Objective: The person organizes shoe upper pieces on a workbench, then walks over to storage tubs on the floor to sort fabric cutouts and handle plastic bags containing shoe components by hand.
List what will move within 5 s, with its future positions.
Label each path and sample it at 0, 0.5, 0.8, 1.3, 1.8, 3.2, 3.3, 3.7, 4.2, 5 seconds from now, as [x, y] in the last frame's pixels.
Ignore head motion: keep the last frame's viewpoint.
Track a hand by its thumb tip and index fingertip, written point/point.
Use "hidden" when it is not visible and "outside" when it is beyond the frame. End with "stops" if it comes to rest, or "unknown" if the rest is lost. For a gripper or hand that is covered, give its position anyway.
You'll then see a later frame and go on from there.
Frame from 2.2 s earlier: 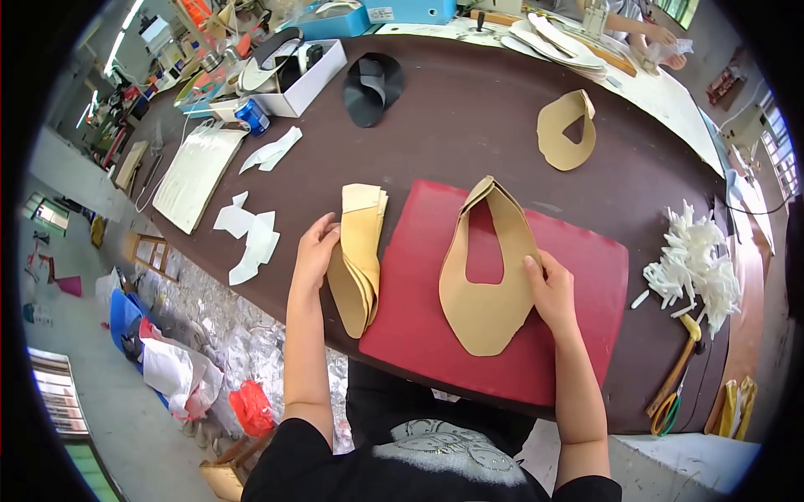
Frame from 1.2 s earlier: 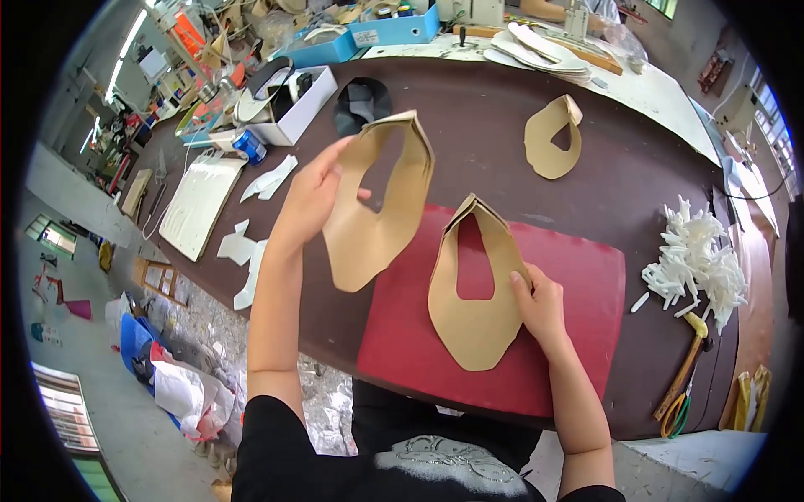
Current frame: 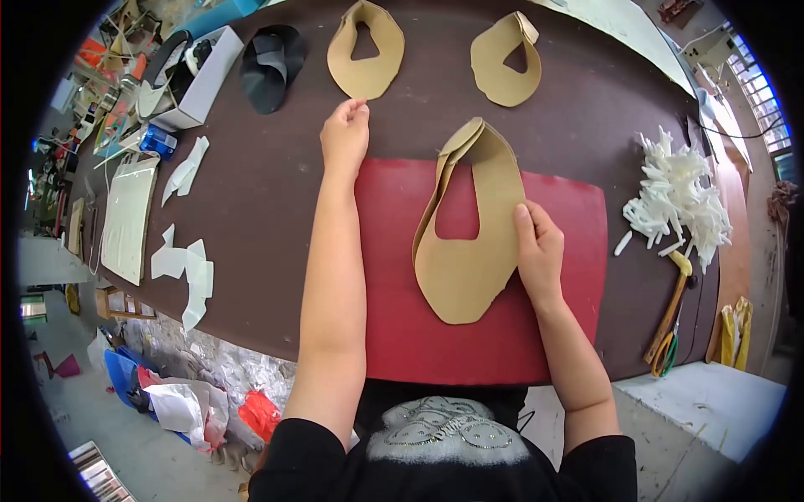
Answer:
stack of tan shoe uppers: [469, 231] [473, 238] [473, 238] [473, 233] [474, 236] [464, 233] [464, 233] [464, 233] [464, 233] [509, 174]
tan shoe upper: [506, 63] [506, 63] [506, 63] [506, 63] [506, 63] [506, 63] [506, 63] [552, 76] [594, 91] [613, 131]
left hand: [361, 110]/[362, 103] [385, 125]/[384, 119] [388, 126]/[387, 120] [387, 124]/[385, 118] [387, 124]/[386, 121] [393, 132]/[392, 123] [399, 133]/[399, 125] [390, 126]/[389, 119] [363, 116]/[365, 109] [384, 132]/[384, 125]
right hand: [519, 211]/[507, 207] [537, 212]/[520, 208] [532, 214]/[521, 208] [527, 215]/[521, 204] [526, 218]/[520, 207] [563, 179]/[556, 162] [556, 140]/[550, 126] [587, 83]/[576, 88] [570, 136]/[579, 109] [556, 132]/[555, 118]

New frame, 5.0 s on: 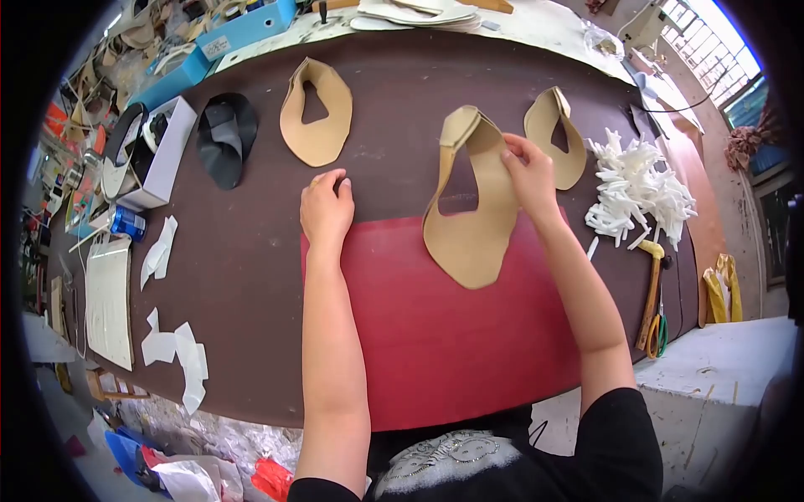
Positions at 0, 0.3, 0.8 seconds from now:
stack of tan shoe uppers: [470, 205] [489, 113] [489, 113]
right hand: [509, 155]/[506, 141] [534, 78]/[545, 71] [465, 190]/[460, 169]

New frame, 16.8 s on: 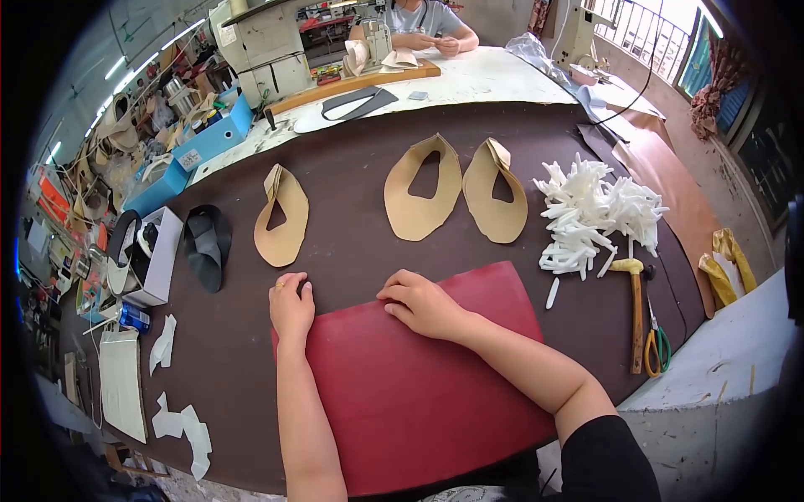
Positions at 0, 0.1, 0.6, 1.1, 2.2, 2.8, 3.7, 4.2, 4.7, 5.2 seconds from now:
small gray square piece: [418, 95] [418, 95] [418, 95] [418, 95] [408, 105] [414, 296] hidden hidden hidden hidden
right hand: [394, 305]/[385, 297] [400, 304]/[391, 296] [387, 309]/[376, 300] [393, 308]/[382, 299] [408, 105]/[410, 103] [410, 286]/[405, 299] [412, 388]/[402, 385] [261, 470]/[248, 464] outside outside

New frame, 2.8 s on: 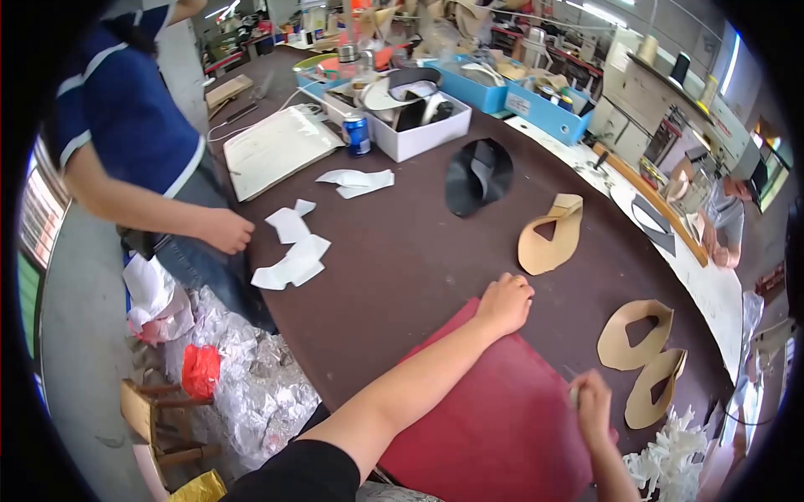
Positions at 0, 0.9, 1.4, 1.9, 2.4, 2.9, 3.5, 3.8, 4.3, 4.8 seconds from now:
left hand: [526, 301]/[528, 295] [281, 485]/[270, 471] [282, 470]/[284, 463] [205, 448]/[210, 449] outside [291, 451]/[303, 442] outside outside unknown
right hand: [582, 390]/[570, 392] [512, 448]/[510, 440] [328, 363]/[331, 353] [155, 277]/[155, 263] [172, 348]/[172, 340] [139, 384]/[144, 387] [154, 485]/[159, 483] outside unknown

